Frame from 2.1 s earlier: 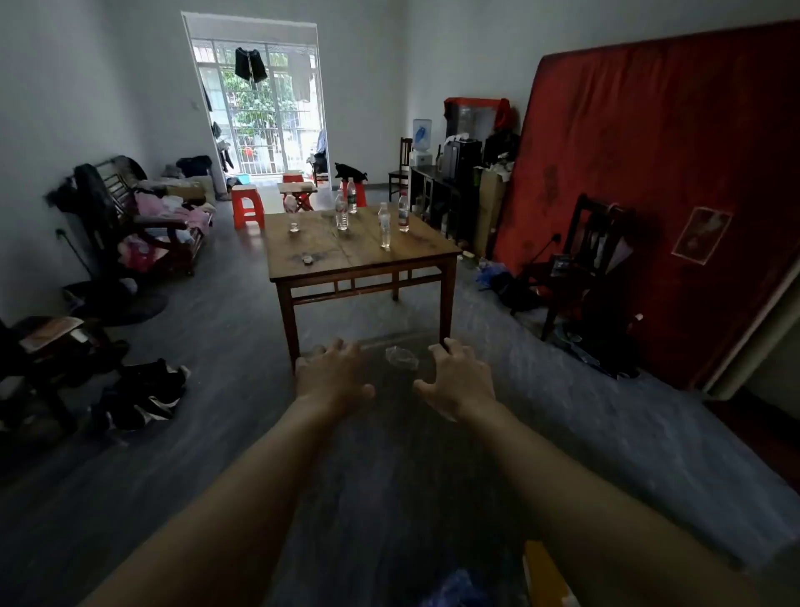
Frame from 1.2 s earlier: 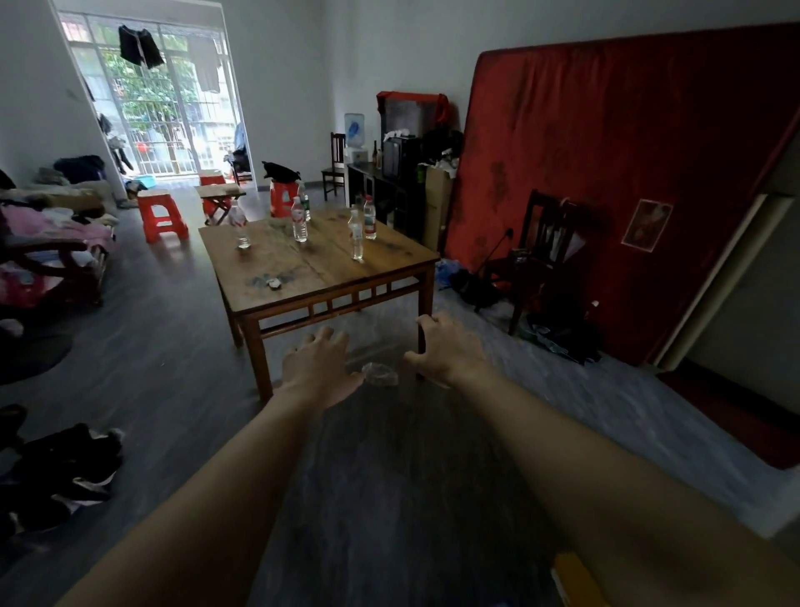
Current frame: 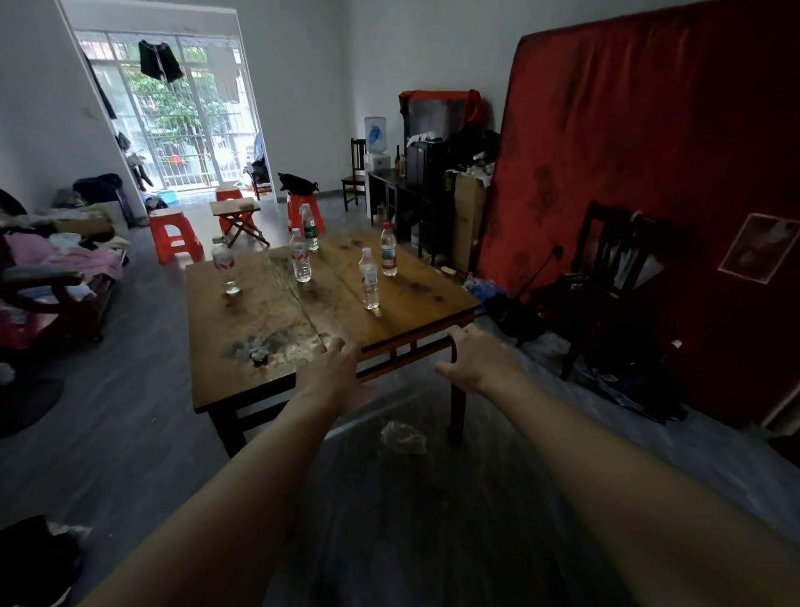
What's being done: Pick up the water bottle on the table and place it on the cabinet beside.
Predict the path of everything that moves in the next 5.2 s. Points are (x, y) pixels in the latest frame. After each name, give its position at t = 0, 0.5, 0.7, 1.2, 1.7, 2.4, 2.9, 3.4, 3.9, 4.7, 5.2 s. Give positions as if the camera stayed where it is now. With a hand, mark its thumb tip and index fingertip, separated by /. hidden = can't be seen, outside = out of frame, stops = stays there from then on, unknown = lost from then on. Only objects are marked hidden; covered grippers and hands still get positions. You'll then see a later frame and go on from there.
clear water bottle with white cap: (369, 280) (369, 280) (369, 280) (369, 280) (369, 280) (369, 280) (368, 280) (369, 270) (373, 239) (384, 237) (409, 231)
left hand: (379, 385)/(360, 351) (353, 305)/(343, 291) (350, 298)/(342, 285) (359, 268)/(350, 261) (366, 260)/(352, 257) (362, 278)/(355, 262) (372, 282)/(364, 270) (378, 266)/(370, 258) (382, 233)/(375, 225) (391, 233)/(386, 224) (415, 231)/(414, 216)
right hand: (432, 363)/(447, 332) (389, 296)/(404, 275) (389, 285)/(403, 267) (397, 256)/(408, 243) (395, 250)/(403, 240) (384, 250)/(391, 242) (382, 251)/(387, 243) (383, 257)/(382, 247) (378, 250)/(381, 247) (386, 241)/(390, 245) (409, 234)/(411, 238)

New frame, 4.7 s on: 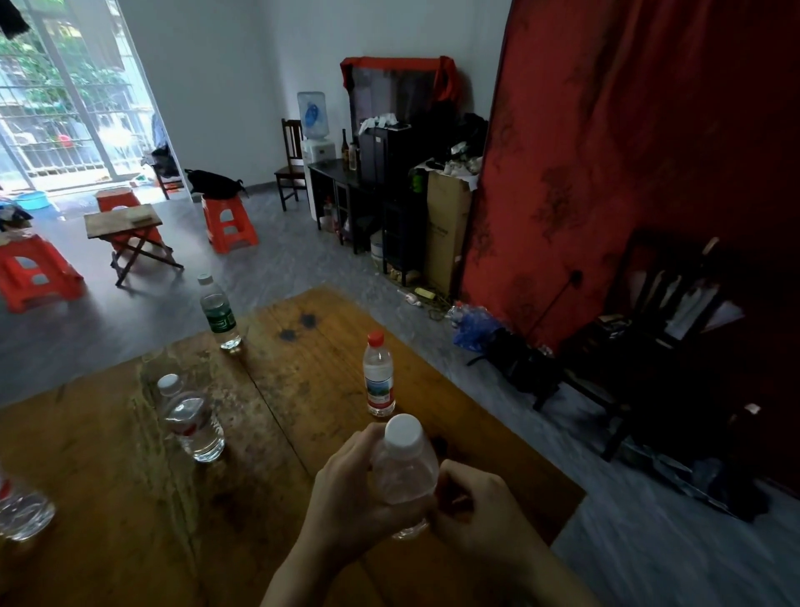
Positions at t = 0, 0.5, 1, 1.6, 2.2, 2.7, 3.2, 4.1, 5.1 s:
clear water bottle with white cap: (404, 473) (480, 462) (705, 463) outside outside (760, 291) (685, 255) (555, 208) (444, 167)
left hand: (436, 500)/(405, 428) (512, 489)/(489, 419) (765, 499)/(725, 432) outside outside (798, 299)/(775, 273) (712, 257)/(690, 239) (576, 203)/(550, 197) (457, 163)/(443, 158)
right hand: (417, 502)/(426, 500) (488, 492)/(488, 485) (730, 515)/(725, 501) outside outside (775, 314)/(764, 309) (702, 271)/(693, 269) (566, 219)/(566, 220) (452, 174)/(452, 176)

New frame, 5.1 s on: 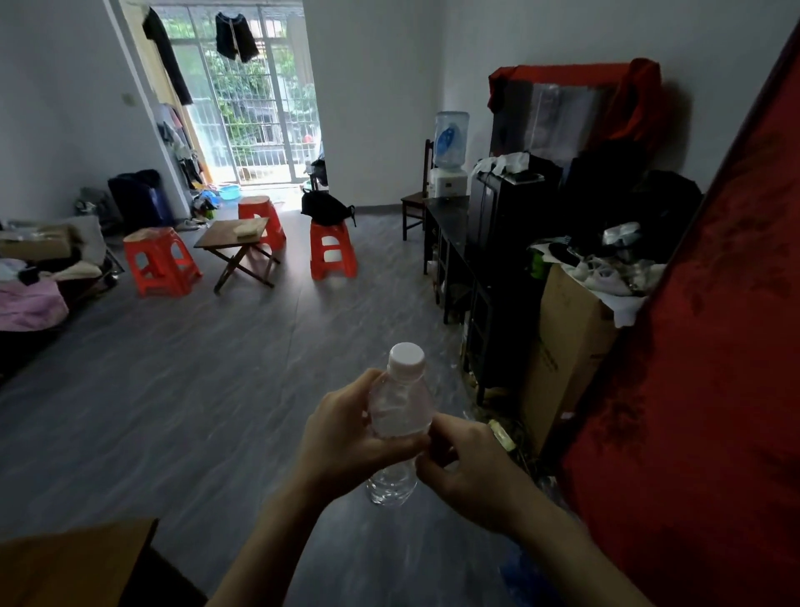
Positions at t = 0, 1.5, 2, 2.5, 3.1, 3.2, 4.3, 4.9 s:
clear water bottle with white cap: (399, 422) (364, 182) (380, 158) (369, 154) (357, 143) (359, 143) (392, 134) (421, 140)
left hand: (433, 438)/(407, 390) (377, 197)/(370, 189) (390, 171)/(384, 164) (378, 167)/(373, 161) (366, 154)/(363, 150) (368, 153)/(365, 150) (398, 145)/(399, 142) (425, 151)/(431, 148)
right hand: (419, 453)/(425, 451) (376, 213)/(381, 207) (388, 185)/(391, 181) (376, 175)/(379, 176) (365, 164)/(366, 163) (367, 162)/(368, 162) (397, 152)/(398, 152) (424, 157)/(424, 156)

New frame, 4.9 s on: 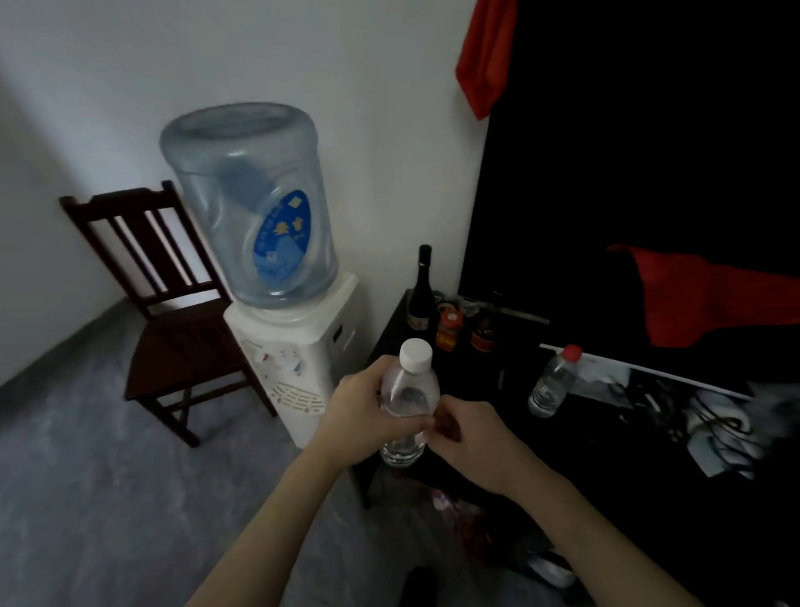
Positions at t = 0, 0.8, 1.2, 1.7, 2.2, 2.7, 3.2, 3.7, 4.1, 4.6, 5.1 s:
clear water bottle with white cap: (409, 400) (410, 294) (399, 303) (401, 310) (401, 328) (401, 328) (401, 328) (401, 328) (401, 328) hidden hidden
left hand: (432, 423)/(414, 372) (419, 336)/(420, 304) (409, 340)/(411, 315) (411, 341)/(411, 322) (380, 354)/(383, 322) (427, 286)/(428, 261) (501, 274)/(508, 242) (590, 373)/(598, 339) outside unknown
right hand: (423, 433)/(436, 437) (412, 340)/(418, 344) (403, 341)/(408, 346) (406, 352)/(406, 354) (424, 343)/(420, 345) (476, 275)/(488, 269) (553, 294)/(582, 284) (655, 419)/(712, 421) outside unknown

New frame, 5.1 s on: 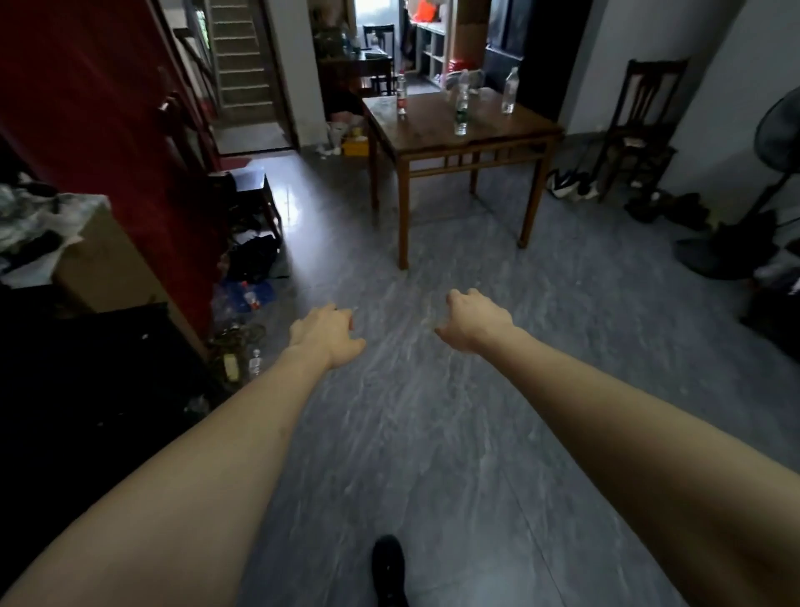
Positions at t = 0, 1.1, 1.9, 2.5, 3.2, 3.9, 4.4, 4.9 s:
water bottle with green label: (461, 108) (461, 108) (461, 108) (461, 108) (461, 108) (461, 108) (461, 107) (460, 89)
left hand: (362, 338)/(350, 327) (387, 192)/(381, 190) (414, 132)/(410, 132) (415, 107)/(413, 108) (447, 94)/(445, 94) (457, 104)/(459, 102) (464, 106)/(466, 104) (465, 78)/(463, 80)
right hand: (433, 324)/(451, 301) (425, 188)/(435, 183) (446, 125)/(454, 123) (440, 98)/(446, 100) (473, 89)/(477, 91) (475, 102)/(478, 104) (471, 109)/(473, 109) (464, 99)/(466, 95)

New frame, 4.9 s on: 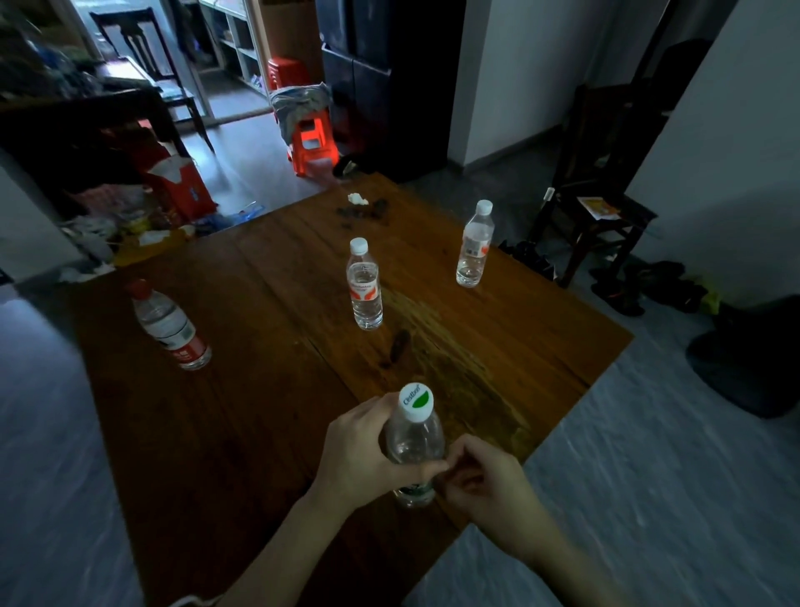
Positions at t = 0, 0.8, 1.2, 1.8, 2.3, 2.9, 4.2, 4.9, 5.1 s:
water bottle with green label: (414, 446) (499, 407) (757, 491) outside hidden hidden hidden hidden hidden
left hand: (447, 464)/(416, 412) (544, 434)/(514, 373) outside unknown
right hand: (445, 490)/(447, 475) (516, 451)/(522, 443) (765, 557)/(795, 562) outside unknown

